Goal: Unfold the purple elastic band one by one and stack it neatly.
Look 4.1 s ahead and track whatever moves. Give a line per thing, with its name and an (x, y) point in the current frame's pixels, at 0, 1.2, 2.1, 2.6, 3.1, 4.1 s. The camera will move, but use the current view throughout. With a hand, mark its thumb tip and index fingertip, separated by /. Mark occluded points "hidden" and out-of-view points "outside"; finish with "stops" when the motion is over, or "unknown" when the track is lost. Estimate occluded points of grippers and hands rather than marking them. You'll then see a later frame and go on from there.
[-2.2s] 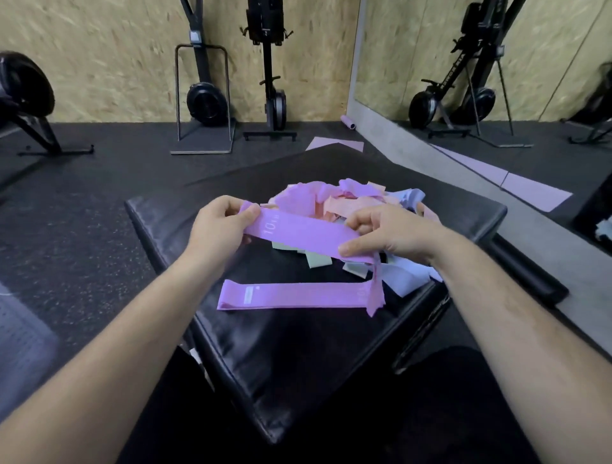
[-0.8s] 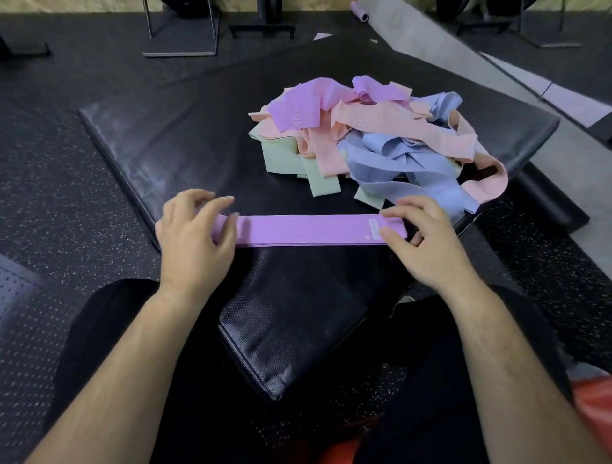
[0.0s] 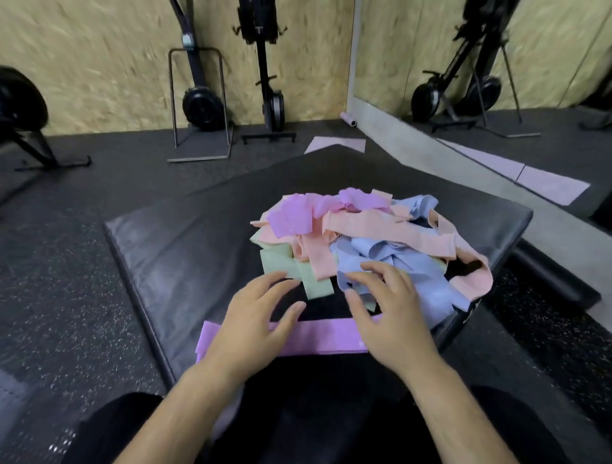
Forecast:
purple elastic band: (299, 211) (286, 182) (261, 156) (296, 161) (266, 149) (285, 163)
left hand: (298, 303)/(298, 283) (310, 108)/(310, 94) outside (264, 52)/outside (264, 26)/(260, 12) (263, 17)/outside
right hand: (350, 295)/(348, 278) (306, 129)/(308, 120) outside (291, 27)/outside (277, 47)/(275, 43) (269, 33)/(294, 20)

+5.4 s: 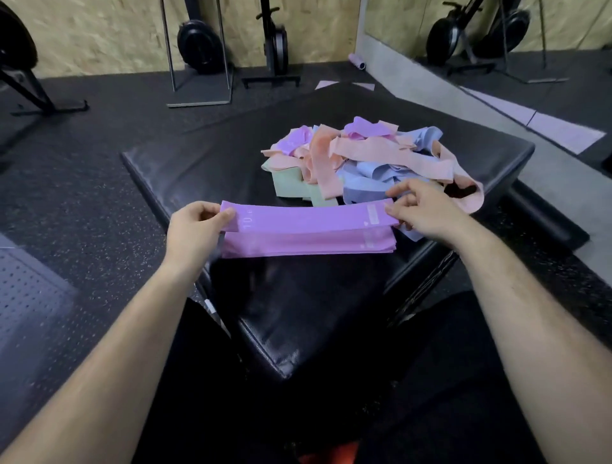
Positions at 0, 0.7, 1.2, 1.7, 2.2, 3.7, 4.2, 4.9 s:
purple elastic band: (310, 218) (310, 243) stops
purple elastic band: (366, 128) (366, 128) (366, 128) (366, 128) (366, 128) (341, 50) (372, 87) (364, 89)
left hand: (230, 208)/(228, 215) (252, 241)/(248, 233) (263, 253)/(252, 233) (297, 227)/(287, 208) (369, 133)/(371, 122) outside outside outside
right hand: (388, 209)/(389, 200) (369, 241)/(367, 230) (369, 249)/(366, 230) (370, 223)/(372, 208) (388, 151)/(386, 140) outside outside outside

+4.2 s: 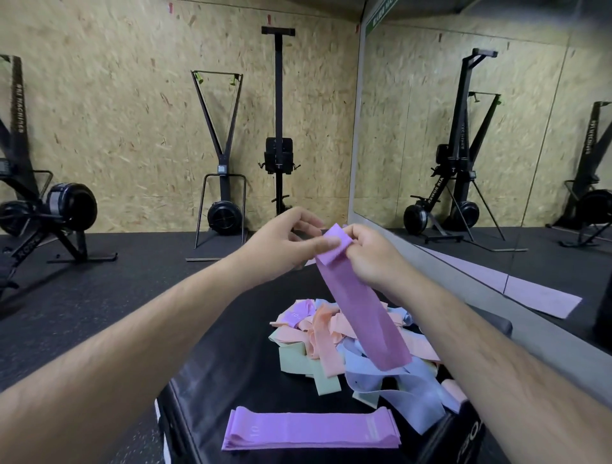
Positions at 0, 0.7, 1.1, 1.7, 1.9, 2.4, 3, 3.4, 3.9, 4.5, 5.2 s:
purple elastic band: (361, 301) (355, 305) (323, 297) (311, 353) (311, 386) (312, 429) (322, 430) (312, 430) stops
purple elastic band: (297, 312) (297, 312) (297, 312) (297, 312) (297, 312) (297, 312) (297, 312) (297, 312) (298, 316) (300, 297) (326, 265)
left hand: (336, 240)/(322, 230) (324, 230)/(317, 236) (304, 235)/(296, 247) (240, 330)/(238, 338) (239, 372)/(238, 382) (242, 416)/(239, 413) (291, 444)/(297, 418) (297, 398)/(298, 376) (298, 323)/(293, 322) (293, 296)/(294, 285) (316, 236)/(313, 234)
right hand: (342, 238)/(335, 247) (325, 240)/(325, 251) (316, 280)/(317, 280) (377, 368)/(375, 357) (383, 382)/(382, 378) (381, 419)/(379, 409) (369, 439)/(360, 419) (338, 395)/(334, 384) (300, 310)/(300, 310) (298, 280)/(299, 286) (319, 237)/(316, 225)

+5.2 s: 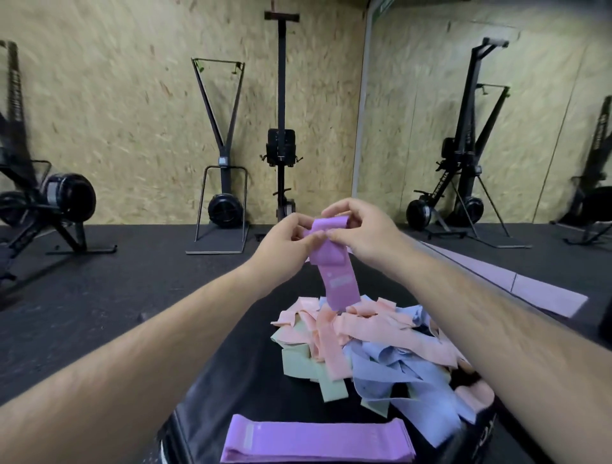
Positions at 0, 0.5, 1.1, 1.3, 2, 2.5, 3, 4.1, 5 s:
purple elastic band: (334, 263) (331, 281) (351, 315) (355, 341) (320, 406) (319, 442) (319, 442) (321, 439) (334, 457)
left hand: (324, 232)/(321, 229) (348, 196)/(339, 204) (346, 235)/(331, 238) (310, 273)/(297, 278) (240, 394)/(230, 405) (243, 431)/(233, 428) outside/(306, 420) (315, 434)/(310, 417) (294, 462)/(280, 451)
right hand: (328, 233)/(325, 219) (353, 204)/(359, 182) (339, 249)/(333, 256) (328, 310)/(332, 315) (400, 403)/(397, 392) (397, 433)/(395, 421) (349, 461)/(343, 420) (353, 431)/(342, 403) (381, 458)/(375, 447)

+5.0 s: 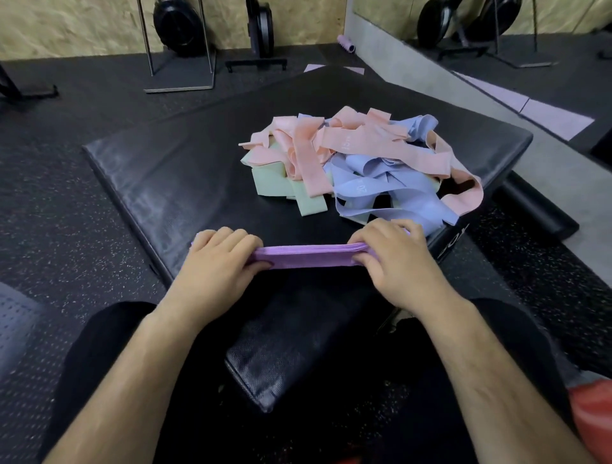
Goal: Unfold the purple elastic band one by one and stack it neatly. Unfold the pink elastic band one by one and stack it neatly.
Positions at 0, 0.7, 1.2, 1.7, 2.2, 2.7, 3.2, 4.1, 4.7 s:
purple elastic band: (308, 255) (262, 232) (154, 192) (189, 163) stops
pink elastic band: (308, 157) (308, 157) (308, 157) (308, 157) (308, 157) (308, 157) (306, 158) (301, 177) (300, 224)
left hand: (267, 262)/(254, 255) (178, 237)/(165, 221) (74, 205)/(53, 208) (132, 170)/(110, 164) (138, 170)/(121, 169) (195, 177)/(186, 170) (289, 198)/(293, 183) (297, 231)/(301, 215) (281, 253)/(284, 245)
right hand: (356, 254)/(351, 246) (346, 233)/(352, 207) (224, 171)/(230, 153) (250, 148)/(255, 127) (228, 155)/(237, 156) (216, 171)/(219, 156) (310, 207)/(312, 196) (313, 241)/(305, 224) (288, 267)/(279, 250)

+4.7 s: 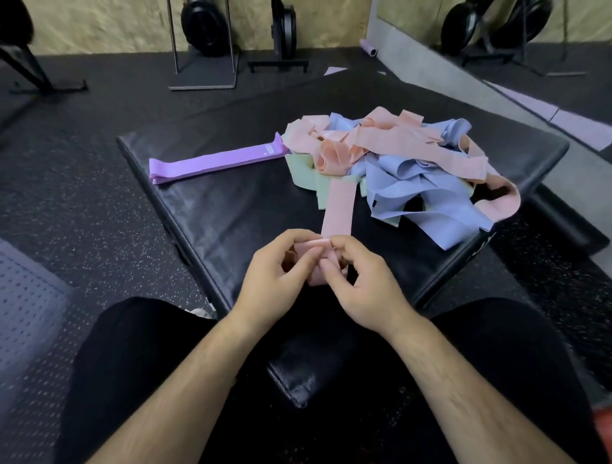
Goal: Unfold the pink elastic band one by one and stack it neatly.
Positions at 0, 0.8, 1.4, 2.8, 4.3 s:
pink elastic band: (336, 222) (321, 240) (323, 249) (311, 257) (311, 257)
pink elastic band: (419, 150) (419, 150) (419, 150) (417, 161) (360, 250)
left hand: (317, 249)/(321, 241) (232, 215)/(232, 228) (258, 244)/(249, 226) (382, 148)/(384, 159) (293, 245)/(297, 249)
right hand: (324, 263)/(315, 246) (375, 239)/(387, 213) (384, 246)/(382, 237) (422, 184)/(421, 169) (335, 268)/(336, 268)

